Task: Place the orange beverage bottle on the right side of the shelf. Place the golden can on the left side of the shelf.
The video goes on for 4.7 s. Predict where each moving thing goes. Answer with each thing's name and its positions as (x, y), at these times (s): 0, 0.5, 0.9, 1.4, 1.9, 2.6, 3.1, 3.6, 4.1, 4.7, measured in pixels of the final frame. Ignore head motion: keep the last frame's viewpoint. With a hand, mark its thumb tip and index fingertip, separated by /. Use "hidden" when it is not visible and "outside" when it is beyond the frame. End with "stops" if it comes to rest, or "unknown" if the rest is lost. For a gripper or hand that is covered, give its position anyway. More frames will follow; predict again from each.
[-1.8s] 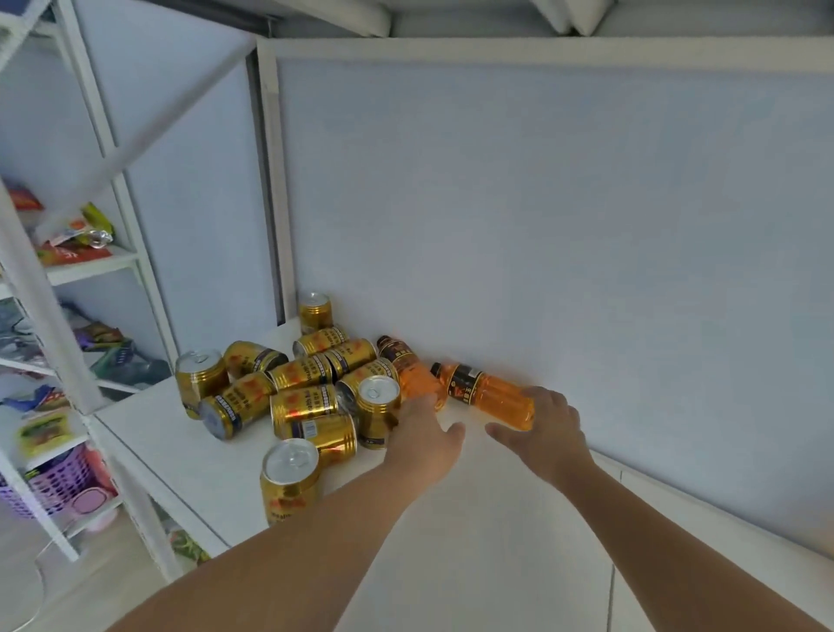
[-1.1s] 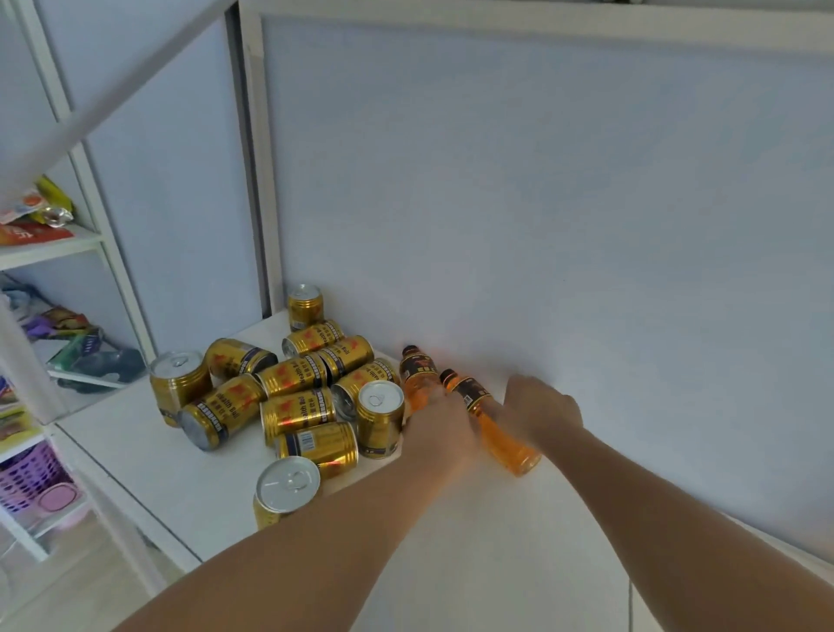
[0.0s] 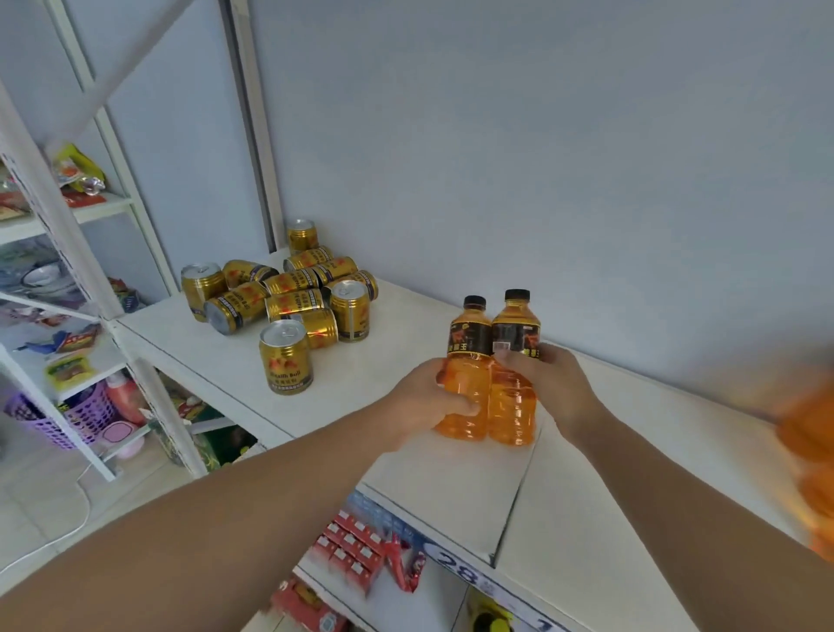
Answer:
orange beverage bottle: (467, 370) (593, 466) outside outside outside outside stops
orange beverage bottle: (513, 369) (672, 506) outside outside outside outside outside stops
left hand: (485, 413)/(469, 374) (599, 545)/(587, 468) outside/(810, 557) outside outside outside outside/(713, 581) (319, 615)/(307, 607) (275, 431)/(247, 394) (300, 358)/(277, 329)
right hand: (496, 348)/(501, 346) (643, 478)/(664, 468) outside outside outside outside outside (469, 566)/(486, 521) (365, 415)/(379, 405) (337, 328)/(367, 298)

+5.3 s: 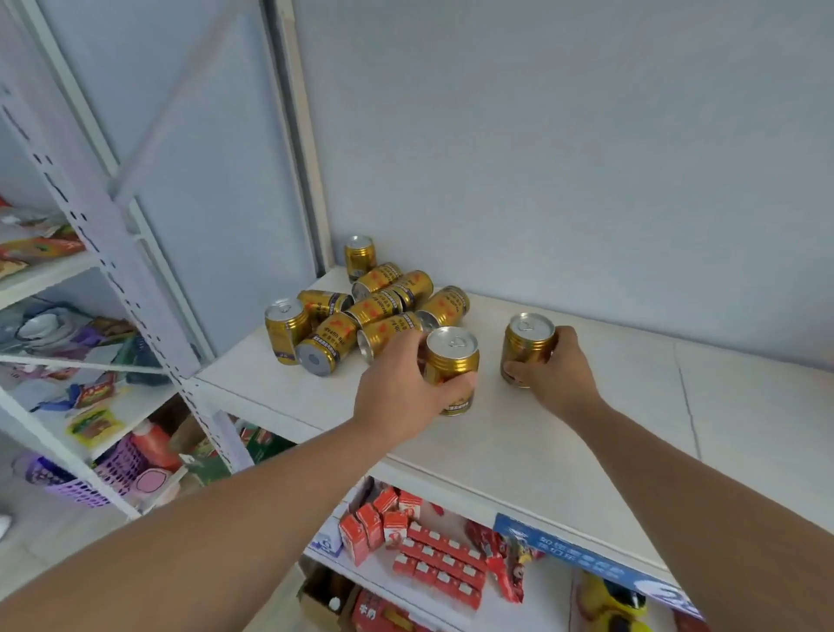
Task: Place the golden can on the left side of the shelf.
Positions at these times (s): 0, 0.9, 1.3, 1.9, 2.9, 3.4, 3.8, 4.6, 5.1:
golden can: (451, 370) (745, 376) (754, 362) (754, 358) (767, 363) stops
golden can: (528, 349) outside outside outside hidden hidden hidden outside outside
golden can: hidden hidden hidden hidden (419, 361) (418, 360) (446, 354) (642, 331) (630, 325)
golden can: (443, 309) (443, 309) (443, 309) (443, 309) (443, 309) (470, 328) (511, 319) (711, 344) (697, 337)
left hand: (475, 376)/(436, 346) (797, 389)/(753, 357) (806, 377)/(756, 343) (807, 375)/(755, 341) (442, 340)/(419, 325) (427, 382)/(390, 343) (458, 365)/(415, 371) (658, 361)/(627, 332) (647, 355)/(617, 325)
right hand: (507, 364)/(541, 341) outside (827, 390)/outside (817, 392)/outside (489, 333)/(501, 290) (452, 351)/(471, 317) (487, 335)/(513, 314) (683, 331)/(719, 333) (667, 338)/(706, 328)

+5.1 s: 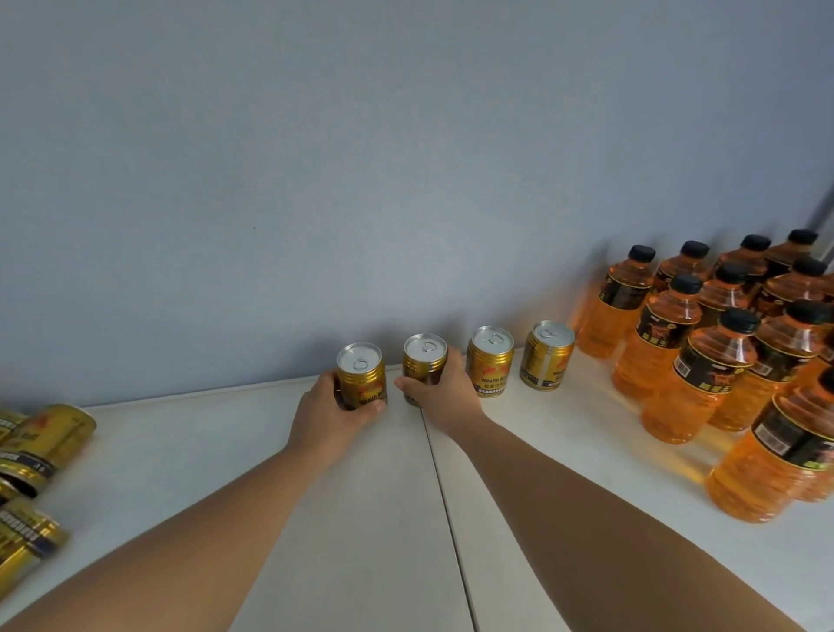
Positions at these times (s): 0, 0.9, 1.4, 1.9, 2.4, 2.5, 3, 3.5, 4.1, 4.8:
golden can: outside outside outside outside outside outside (21, 595) (458, 477) (524, 423) (523, 419)
golden can: (3, 546) (3, 546) (3, 546) (0, 557) (19, 555) (31, 547) (185, 522) (549, 453) (599, 408) (583, 404)
left hand: (386, 405)/(354, 376) (216, 574)/(204, 554) outside outside outside outside outside/(82, 576) (493, 529)/(459, 468) (553, 458)/(505, 412) (545, 464)/(491, 404)
right hand: (397, 379)/(430, 352) (300, 506)/(324, 465) outside/(65, 604) outside outside outside (81, 545)/(172, 496) (516, 446)/(558, 409) (572, 408)/(609, 371) (570, 422)/(604, 382)

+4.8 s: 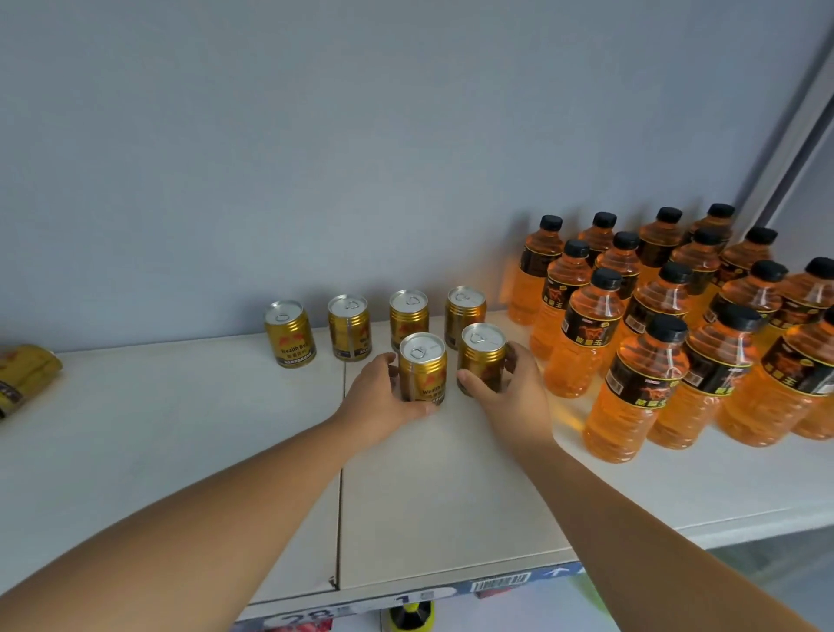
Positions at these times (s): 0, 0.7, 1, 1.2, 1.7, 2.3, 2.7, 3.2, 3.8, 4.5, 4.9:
golden can: outside outside outside outside outside outside outside (169, 431) (280, 385) stops
golden can: outside outside outside outside outside outside outside (257, 409) (348, 376) stops
left hand: (437, 408)/(404, 358) outside outside outside outside outside outside (198, 469)/(182, 417) (307, 411)/(277, 374) (258, 443)/(236, 401) outside
right hand: (460, 371)/(506, 340) (173, 493)/(216, 458) outside/(40, 495) outside outside outside outside (218, 412)/(280, 371) (320, 386)/(362, 347) (330, 423)/(383, 393) (83, 514)/(119, 490)

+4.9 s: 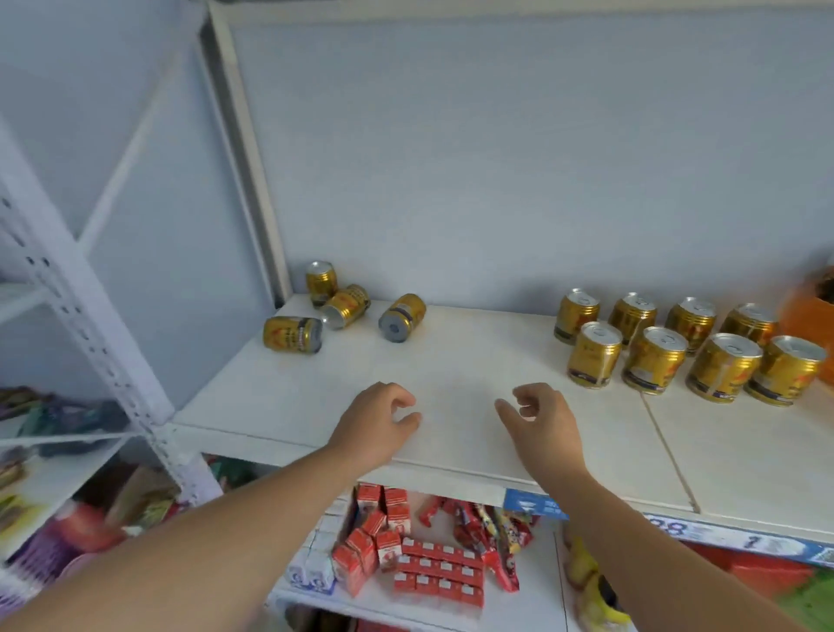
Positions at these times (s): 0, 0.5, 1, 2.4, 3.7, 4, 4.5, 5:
golden can: (293, 335) (293, 335) (301, 334) (575, 390) (769, 414) stops
golden can: (403, 317) (403, 317) (422, 326) (693, 413) outside outside outside outside
left hand: (418, 415)/(412, 403) (305, 385)/(287, 370) (300, 353)/(294, 309) (606, 397)/(583, 349) (824, 431)/(760, 384) (824, 443)/(746, 388) (518, 428)/(512, 419) (354, 389)/(352, 384)
right hand: (499, 401)/(513, 393) (417, 343)/(429, 365) (403, 299)/(422, 327) (663, 388)/(712, 380) (822, 422)/outside (830, 440)/outside (634, 408)/(667, 389) (432, 379)/(445, 366)

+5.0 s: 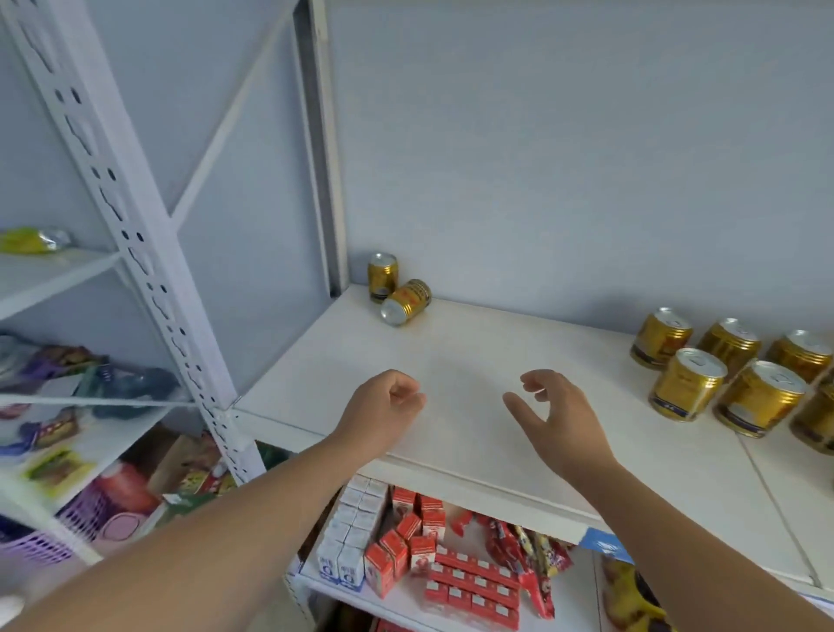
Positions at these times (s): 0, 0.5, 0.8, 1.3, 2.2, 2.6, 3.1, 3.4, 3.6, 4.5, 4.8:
golden can: (382, 276) (382, 276) (384, 273) (385, 280) (390, 316) (459, 346) (612, 406) (692, 424) (716, 430) (701, 432) (687, 429)
golden can: (407, 301) (407, 301) (407, 301) (413, 310) (477, 313) (546, 366) (740, 456) (823, 467) (831, 462) (823, 456) (822, 462)
left hand: (421, 396)/(417, 390) (381, 294)/(377, 294) (387, 272)/(368, 265) (402, 274)/(385, 261) (408, 299)/(394, 294) (480, 331)/(464, 318) (652, 396)/(621, 367) (759, 423)/(714, 385) (789, 436)/(731, 386) (771, 455)/(713, 402) (747, 463)/(685, 403)
right hand: (509, 395)/(521, 382) (432, 323)/(437, 302) (407, 319)/(413, 281) (411, 326)/(406, 293) (459, 296)/(481, 292) (526, 342)/(554, 337) (713, 419)/(762, 416) (793, 430)/outside (795, 432)/outside (780, 465)/(826, 437) outside

